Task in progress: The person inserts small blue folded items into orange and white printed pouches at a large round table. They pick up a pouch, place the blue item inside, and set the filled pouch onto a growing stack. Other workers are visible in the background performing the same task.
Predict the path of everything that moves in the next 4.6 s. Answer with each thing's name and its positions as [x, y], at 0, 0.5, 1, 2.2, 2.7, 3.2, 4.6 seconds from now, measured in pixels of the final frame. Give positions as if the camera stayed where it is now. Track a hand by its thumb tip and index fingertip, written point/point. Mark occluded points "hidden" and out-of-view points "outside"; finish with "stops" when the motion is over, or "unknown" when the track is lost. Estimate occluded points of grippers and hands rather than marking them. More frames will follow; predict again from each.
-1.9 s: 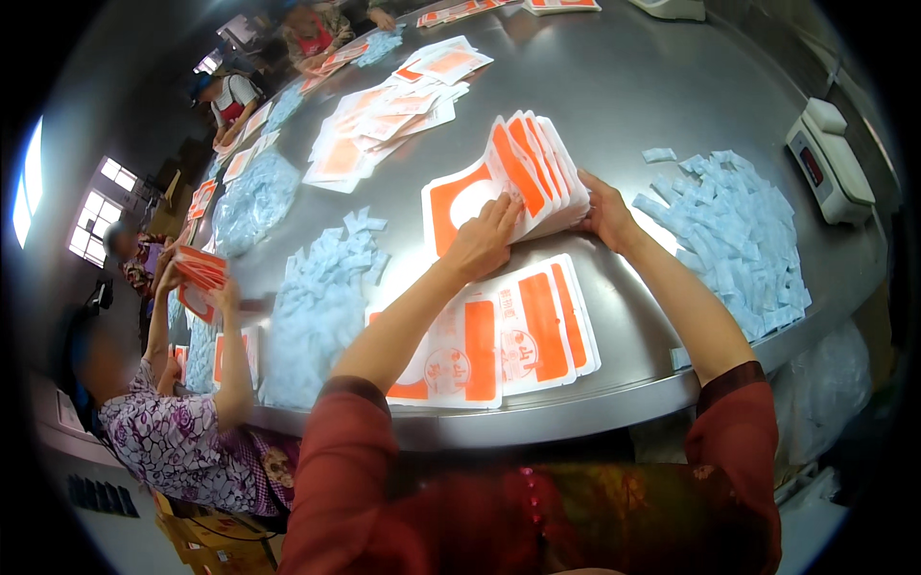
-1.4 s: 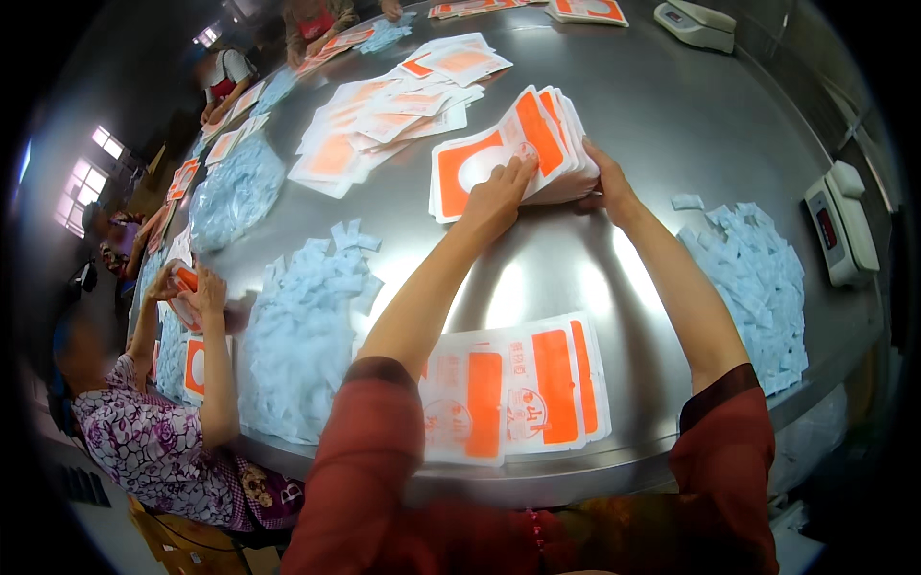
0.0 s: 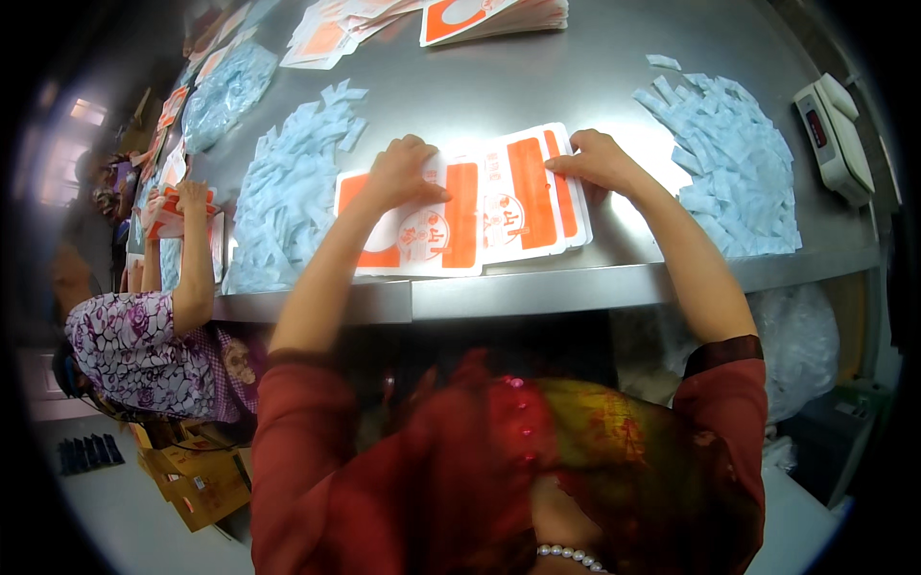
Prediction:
orange and white printed pouch: [410, 220] [436, 201] [477, 188] [491, 214] [488, 192] [489, 216] [490, 195]
left hand: [443, 195]/[432, 152] [466, 157]/[440, 144] [501, 132]/[502, 106] [523, 177]/[533, 181] [518, 210]/[507, 198] [525, 216]/[503, 190] [539, 213]/[520, 188]
right hand: [549, 165]/[570, 159] [555, 128]/[568, 140] [543, 168]/[552, 178] [546, 180]/[557, 192] [560, 167]/[573, 167] [553, 192]/[563, 191] [573, 154]/[571, 111]

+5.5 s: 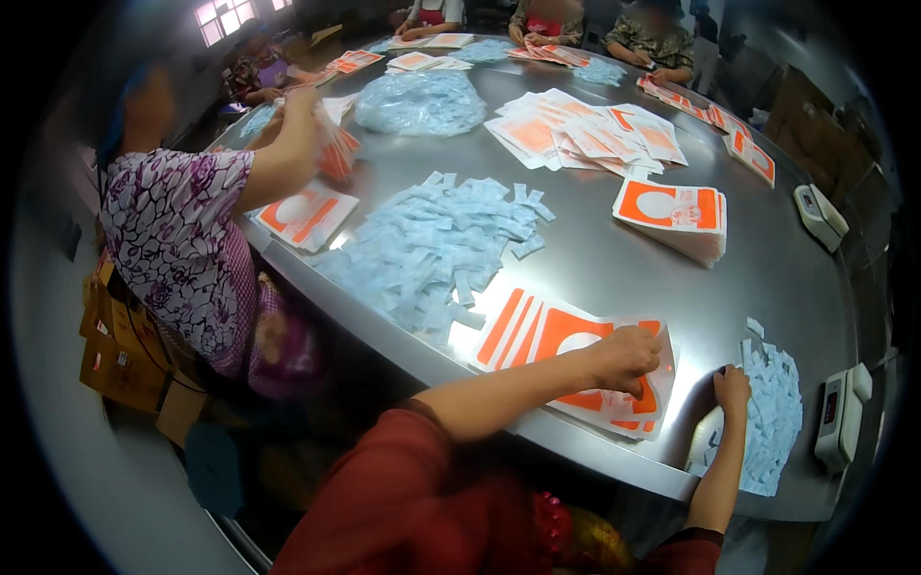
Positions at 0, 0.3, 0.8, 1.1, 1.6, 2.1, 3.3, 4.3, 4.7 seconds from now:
orange and white printed pouch: [604, 367] [604, 368] [603, 367] [604, 374] [607, 372] [619, 368] [607, 368] [566, 345] [556, 334]
small blue sachet: hidden hidden hidden [722, 409] [712, 390] hidden hidden hidden hidden
left hand: [635, 394]/[635, 375] [641, 396]/[644, 376] [638, 396]/[638, 369] [636, 392]/[632, 362] [633, 397]/[629, 369] [634, 398]/[635, 369] [617, 404]/[623, 371] [597, 384]/[614, 359] [595, 358]/[602, 332]
right hand: [719, 377]/[726, 375] [724, 393]/[734, 389] [707, 404]/[717, 406] [712, 423]/[723, 428] [705, 395]/[714, 397] [692, 373]/[695, 374] [706, 403]/[723, 383] [664, 358]/[661, 369] [690, 348]/[684, 363]

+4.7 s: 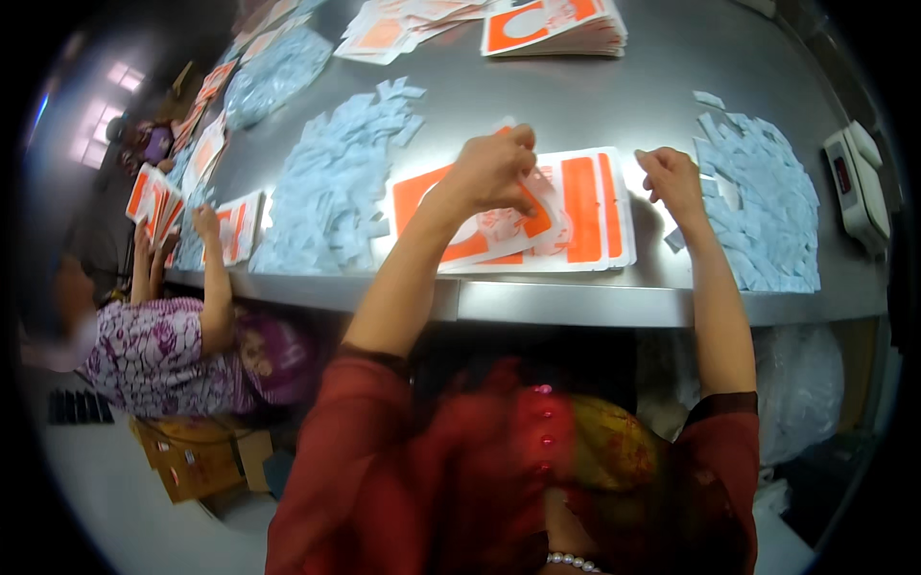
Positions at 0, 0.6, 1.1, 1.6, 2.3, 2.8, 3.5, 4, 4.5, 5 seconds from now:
orange and white printed pouch: [475, 208] [510, 192] [541, 210] [527, 219] [448, 210] [444, 223] stops
left hand: [529, 212]/[523, 181] [547, 205]/[543, 192] [556, 243]/[533, 246] [534, 223]/[512, 198] [501, 215]/[515, 178] [562, 175]/[561, 145] [555, 156]/[544, 130] [580, 191]/[594, 186] [569, 190]/[577, 190] [575, 210]/[569, 189]
right hand: [640, 154]/[645, 172] [592, 198]/[597, 193] [604, 230]/[597, 226] [583, 192]/[591, 205] [653, 198]/[654, 213] [599, 210]/[616, 219] [588, 204]/[592, 217] [586, 189]/[591, 204] [600, 197]/[609, 208] [618, 192]/[624, 203]

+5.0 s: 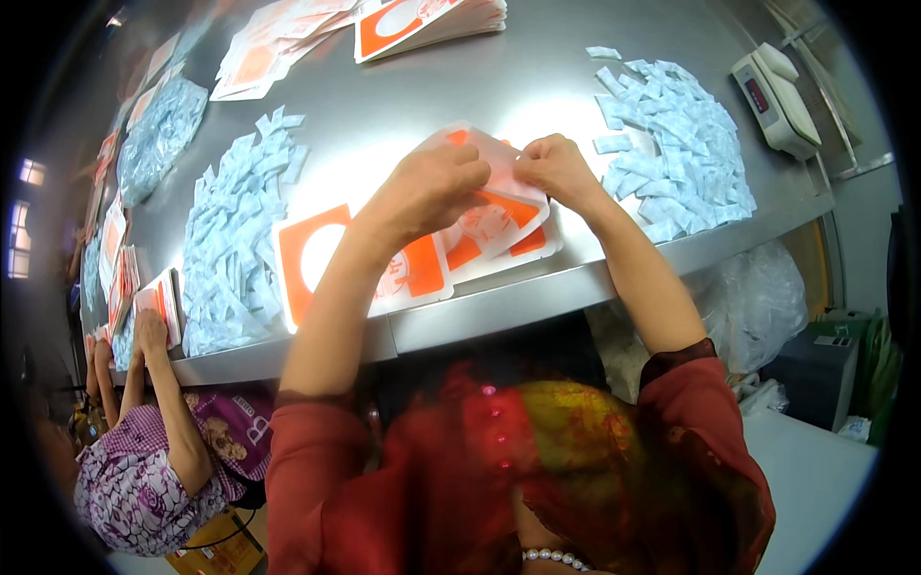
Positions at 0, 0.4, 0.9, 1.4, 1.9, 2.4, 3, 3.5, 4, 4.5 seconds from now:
orange and white printed pouch: [468, 213] [462, 221] [448, 212] [439, 219] [420, 224] [384, 261] [379, 266] stops
orange and white printed pouch: [524, 244] [524, 244] [524, 244] [524, 244] [524, 244] [524, 244] [466, 225] [458, 203] [466, 215] [465, 216]
small blue sachet: hidden hidden [603, 138] [501, 154] hidden hidden hidden hidden hidden hidden
left hand: [478, 203]/[466, 183] [483, 220]/[454, 192] [481, 209]/[452, 192] [482, 215]/[453, 188] [474, 211]/[469, 177] [455, 167]/[444, 154] [453, 184]/[448, 145] [442, 160]/[431, 144] [479, 172]/[489, 165] [488, 203]/[488, 187]
right hand: [519, 169]/[528, 179] [507, 179]/[525, 180] [612, 140]/[611, 131] [509, 144]/[525, 125] [505, 184]/[512, 141] [459, 223]/[451, 204] [511, 173]/[511, 165] [500, 181]/[504, 187] [494, 168]/[502, 182] [505, 191]/[514, 198]

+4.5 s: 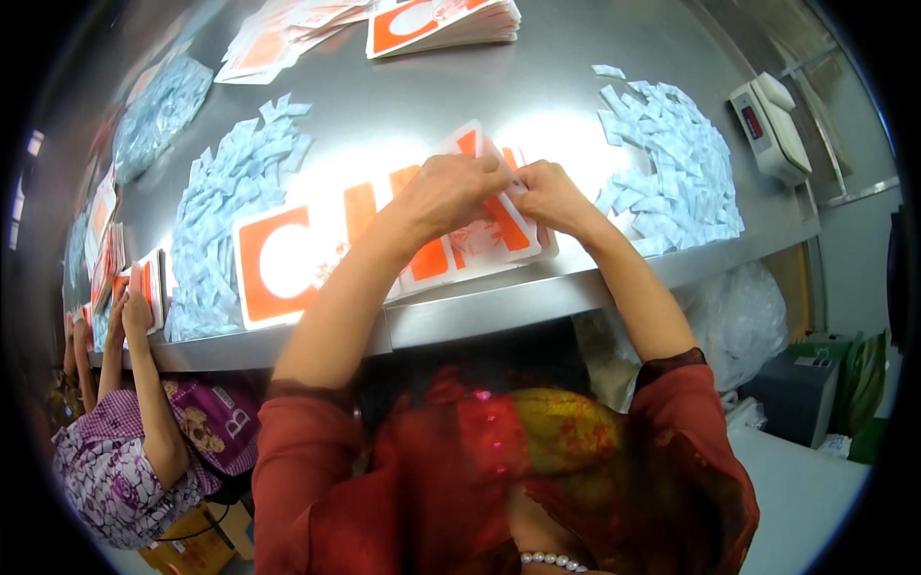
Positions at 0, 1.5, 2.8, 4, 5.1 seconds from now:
orange and white printed pouch: hidden hidden [531, 219] [484, 223] [476, 221]
left hand: [494, 206]/[495, 190] [490, 218]/[458, 189] [448, 183]/[453, 153] [470, 182]/[475, 172] [481, 215]/[454, 202]
right hand: [510, 196]/[517, 204] [528, 182]/[530, 167] [505, 176]/[507, 183] [489, 170]/[506, 186] [517, 181]/[526, 178]

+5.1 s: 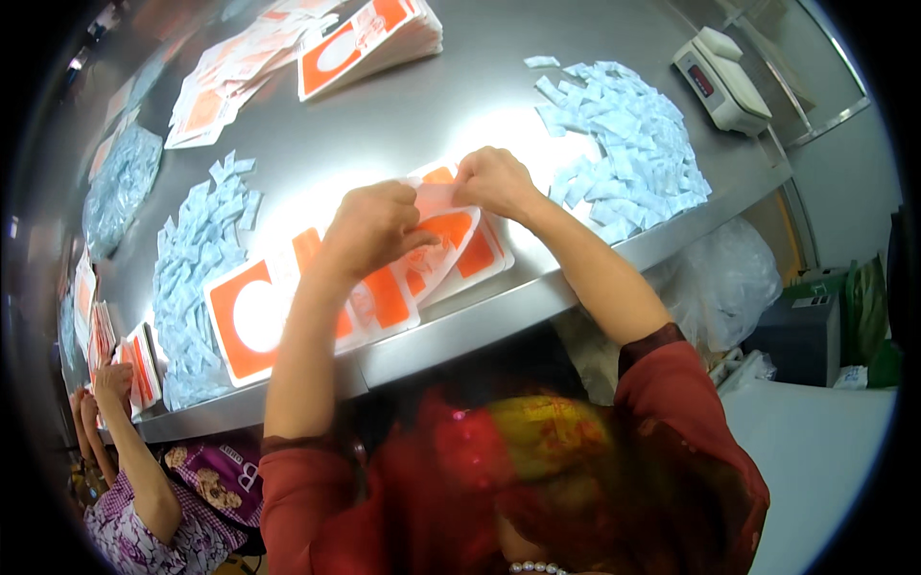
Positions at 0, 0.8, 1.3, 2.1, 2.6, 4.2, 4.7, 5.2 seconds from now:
orange and white printed pouch: [429, 244] [426, 239] [435, 241] [409, 246] [407, 265] [411, 285] stops
orange and white printed pouch: [478, 256] [478, 256] [478, 256] [478, 256] [452, 227] [434, 237] [437, 243] [430, 228]
small blue sachet: hidden [519, 121] [442, 168] hidden hidden hidden hidden hidden
left hand: [427, 240]/[397, 233] [433, 230]/[404, 222] [436, 239]/[412, 223] [425, 197]/[394, 143] [396, 190]/[384, 206] [402, 211]/[404, 205] [418, 231]/[421, 210] [427, 236]/[386, 220]
right hand: [460, 196]/[469, 191] [510, 125]/[521, 116] [442, 181]/[457, 168] [438, 218]/[427, 219] [465, 164]/[473, 173] [431, 207]/[448, 216] [433, 197]/[435, 206] [454, 190]/[458, 185]

